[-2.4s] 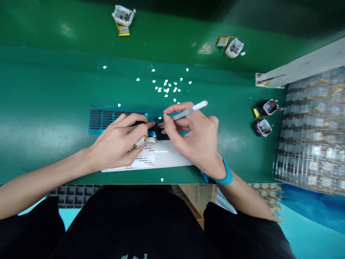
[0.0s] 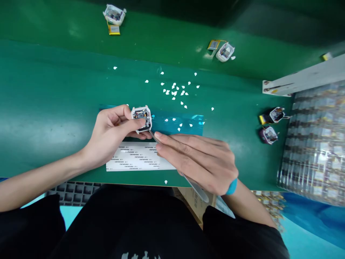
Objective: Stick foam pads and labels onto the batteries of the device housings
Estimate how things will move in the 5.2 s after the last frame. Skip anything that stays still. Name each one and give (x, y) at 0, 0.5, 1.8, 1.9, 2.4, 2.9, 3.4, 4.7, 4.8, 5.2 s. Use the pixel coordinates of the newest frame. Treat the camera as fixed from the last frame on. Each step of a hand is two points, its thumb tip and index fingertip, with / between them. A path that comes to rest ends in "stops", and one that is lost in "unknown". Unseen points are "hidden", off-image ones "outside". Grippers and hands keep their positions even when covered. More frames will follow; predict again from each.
metal tweezers: (185, 175) (187, 165) (167, 171) (166, 172) (175, 161) (185, 149) (173, 157) (175, 153) (173, 154) (169, 168)
white device housing with battery: (141, 119) (146, 118) outside stops
white device housing with battery: (114, 14) (114, 14) (96, 11) (100, 29) (126, 86) (165, 138) (149, 137) (148, 138) (148, 138) (146, 144)
left hand: (148, 121)/(133, 127) (154, 119)/(139, 120) (110, 16)/(89, 22) (116, 27)/(100, 38) (132, 85)/(124, 89) (160, 134)/(171, 125) (153, 136)/(159, 128) (149, 141)/(150, 129) (150, 142)/(149, 129) (150, 145)/(149, 139)
right hand: (165, 155)/(154, 156) (167, 151)/(157, 150) (165, 146)/(156, 138) (162, 154)/(146, 150) (145, 164)/(152, 137) (164, 140)/(166, 121) (156, 140)/(154, 132) (172, 130)/(159, 128) (170, 132)/(160, 129) (168, 144)/(153, 131)

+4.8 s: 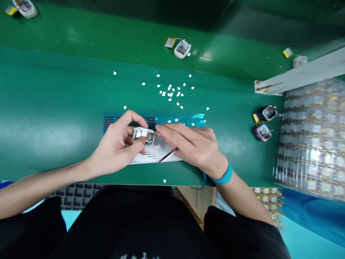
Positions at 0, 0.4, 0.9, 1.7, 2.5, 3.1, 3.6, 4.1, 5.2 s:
metal tweezers: (170, 153) (166, 166) (187, 143) (205, 126) (180, 125) (180, 122) (178, 123) (197, 116) (182, 122)
white device housing with battery: (144, 137) (145, 143) (147, 150) (146, 148) (145, 143) hidden hidden (148, 142) (150, 146)
left hand: (148, 142)/(146, 129) (147, 145)/(146, 138) (148, 147)/(142, 152) (154, 146)/(153, 144) (146, 150)/(149, 153) (147, 151)/(145, 155) (149, 150)/(151, 150) (153, 149)/(158, 140) (156, 150)/(164, 143)
right hand: (167, 132)/(157, 129) (165, 143)/(150, 130) (161, 137)/(153, 150) (204, 99)/(174, 135) (164, 124)/(172, 142) (163, 125)/(166, 136) (165, 126)/(167, 136) (185, 109)/(175, 124) (166, 122)/(161, 134)

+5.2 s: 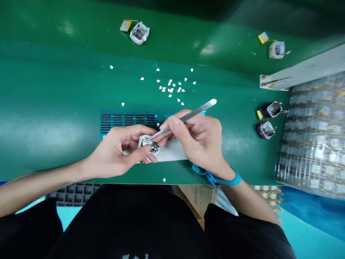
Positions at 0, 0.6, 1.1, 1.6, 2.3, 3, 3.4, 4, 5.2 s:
metal tweezers: (183, 119) (186, 112) (181, 124) (198, 135) (168, 158) (167, 164) (171, 162) (172, 156) (189, 137)
white device housing with battery: (149, 145) (146, 122) (151, 129) (108, 71) (129, 110) (130, 114) (131, 111) (71, 34) (47, 7)
white device housing with battery: (140, 33) (140, 33) (140, 33) (140, 33) (140, 33) (140, 33) (140, 33) (140, 33) (159, 132)
left hand: (155, 150)/(163, 142) (138, 120)/(149, 119) (140, 126)/(152, 125) (112, 78)/(118, 89) (138, 112)/(125, 118) (137, 117)/(127, 123) (141, 114)/(137, 105) (71, 40)/(61, 27) (160, 133)/(163, 123)
right hand: (166, 120)/(160, 133) (168, 114)/(162, 125) (164, 120)/(156, 120) (182, 120)/(166, 117) (158, 145)/(143, 144) (154, 148)/(142, 146) (158, 151)/(145, 143) (157, 141)/(149, 136) (167, 135)/(166, 120)

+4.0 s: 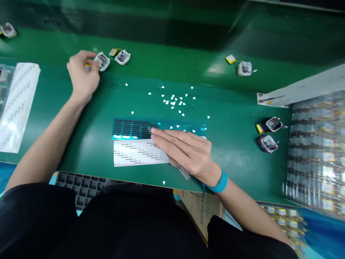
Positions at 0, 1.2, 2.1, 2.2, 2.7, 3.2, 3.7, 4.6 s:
metal tweezers: (170, 155) (183, 139) (171, 153) (170, 155) (180, 145) (177, 147) (172, 151) (182, 137)
white device housing with battery: (123, 58) (158, 133) (149, 135) (148, 137) (149, 135) (150, 137) (149, 135) (150, 143)
left hand: (101, 65)/(96, 58) (161, 135)/(163, 128) (153, 137)/(154, 133) (153, 138)/(154, 134) (155, 138)/(158, 133) (158, 139)/(161, 135) (154, 136)/(154, 129) (155, 142)/(152, 139)
right hand: (158, 142)/(152, 138) (166, 137)/(165, 125) (169, 137)/(157, 136) (169, 138)/(156, 138) (168, 132)/(160, 134) (173, 131)/(162, 130) (171, 136)/(161, 129) (153, 139)/(156, 141)

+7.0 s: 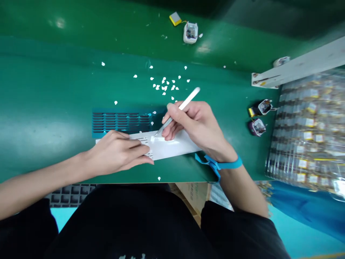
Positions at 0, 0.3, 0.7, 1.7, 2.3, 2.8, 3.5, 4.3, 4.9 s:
metal tweezers: (177, 112) (195, 109) (178, 117) (175, 116) (175, 118) (193, 116) (176, 108) (185, 128) (168, 156)
white device housing with battery: hidden (142, 140) (145, 143) (145, 146) (145, 148) (144, 142) (139, 127) hidden (120, 108)
left hand: (153, 159)/(145, 151) (150, 148)/(156, 139) (150, 150)/(157, 138) (147, 152)/(153, 142) (140, 148)/(151, 154) (139, 140)/(156, 139) (134, 123)/(142, 125) (99, 74)/(115, 89) (129, 109)/(124, 112)
right hand: (164, 105)/(164, 123) (185, 104)/(174, 122) (161, 113)/(157, 130) (158, 112)/(155, 131) (160, 115)/(155, 133) (181, 106)/(166, 126) (159, 108)/(156, 124) (162, 118)/(154, 114) (152, 146)/(141, 141)

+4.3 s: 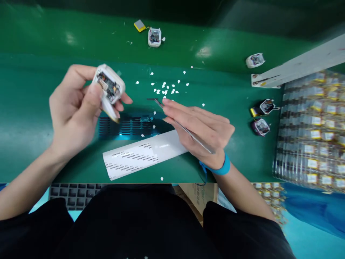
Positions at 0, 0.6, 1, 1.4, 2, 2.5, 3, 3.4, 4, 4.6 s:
metal tweezers: (184, 129) (169, 156) (164, 165) (164, 162) (175, 152) (172, 172) (179, 179) (182, 144) (167, 151) (173, 140)
white device housing with battery: (109, 83) (124, 112) (124, 115) (126, 116) (127, 106) (82, 72) (35, 36) stops
white device housing with battery: (155, 37) (155, 37) (155, 37) (155, 37) (155, 37) (155, 37) (116, 34) (141, 123) (140, 131) (140, 131)
left hand: (108, 84)/(121, 96) (133, 113)/(128, 116) (135, 116)/(132, 118) (139, 119)/(133, 122) (142, 118)/(132, 96) (91, 19)/(75, 45) (132, 54)/(121, 41) (150, 129)/(156, 117) (147, 130)/(155, 125) (149, 133)/(151, 128)
right hand: (163, 120)/(155, 117) (155, 146)/(144, 141) (149, 148)/(142, 141) (148, 149)/(140, 141) (153, 140)/(148, 133) (149, 153)/(146, 147) (157, 157)/(145, 142) (162, 134)/(158, 109) (156, 132)/(150, 131) (156, 128)/(153, 128)

